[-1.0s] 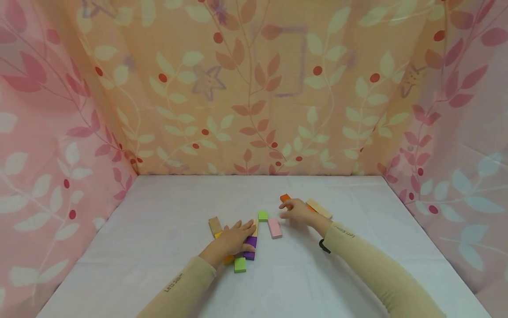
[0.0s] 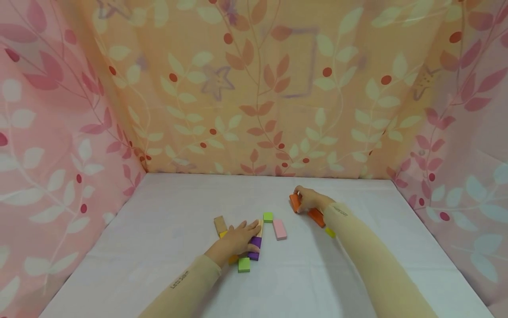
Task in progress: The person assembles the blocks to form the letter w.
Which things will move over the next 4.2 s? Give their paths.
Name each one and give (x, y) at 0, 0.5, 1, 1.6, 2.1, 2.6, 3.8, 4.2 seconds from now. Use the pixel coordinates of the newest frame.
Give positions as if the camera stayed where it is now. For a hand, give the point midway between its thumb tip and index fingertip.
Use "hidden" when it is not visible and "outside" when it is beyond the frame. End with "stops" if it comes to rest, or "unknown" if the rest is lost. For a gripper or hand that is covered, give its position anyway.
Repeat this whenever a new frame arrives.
orange rectangular block: (295, 203) (298, 207) (301, 217) (298, 235) (293, 249) (288, 252) stops
right hand: (295, 205) (298, 203) (301, 215) (298, 233) (292, 246) (290, 254) (303, 237) (333, 229)

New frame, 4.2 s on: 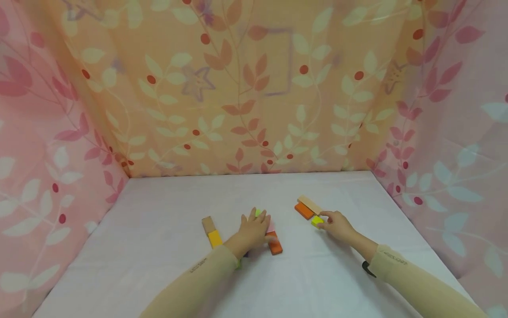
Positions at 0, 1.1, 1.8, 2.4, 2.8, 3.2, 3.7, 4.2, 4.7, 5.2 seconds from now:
small yellow square block: (317, 222) (299, 240) (289, 255) stops
long plain wooden block: (310, 205) (310, 205) (310, 205) (310, 205) (309, 204) (311, 205) (318, 201) (306, 217) (302, 231) (301, 235)
right hand: (318, 222) (297, 244) (287, 258) (302, 224) (314, 209) (318, 213) (326, 204) (310, 207) (298, 219) (297, 228)

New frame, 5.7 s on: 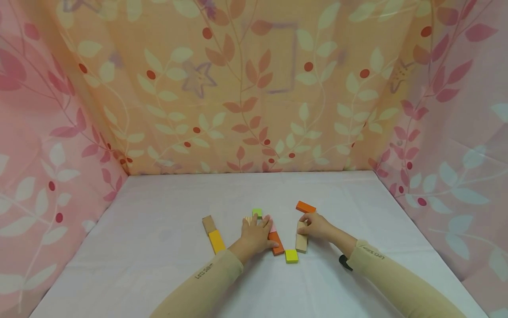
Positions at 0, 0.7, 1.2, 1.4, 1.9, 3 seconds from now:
right hand: (298, 229) (312, 208) (312, 212) (314, 208) (316, 200) (303, 213)

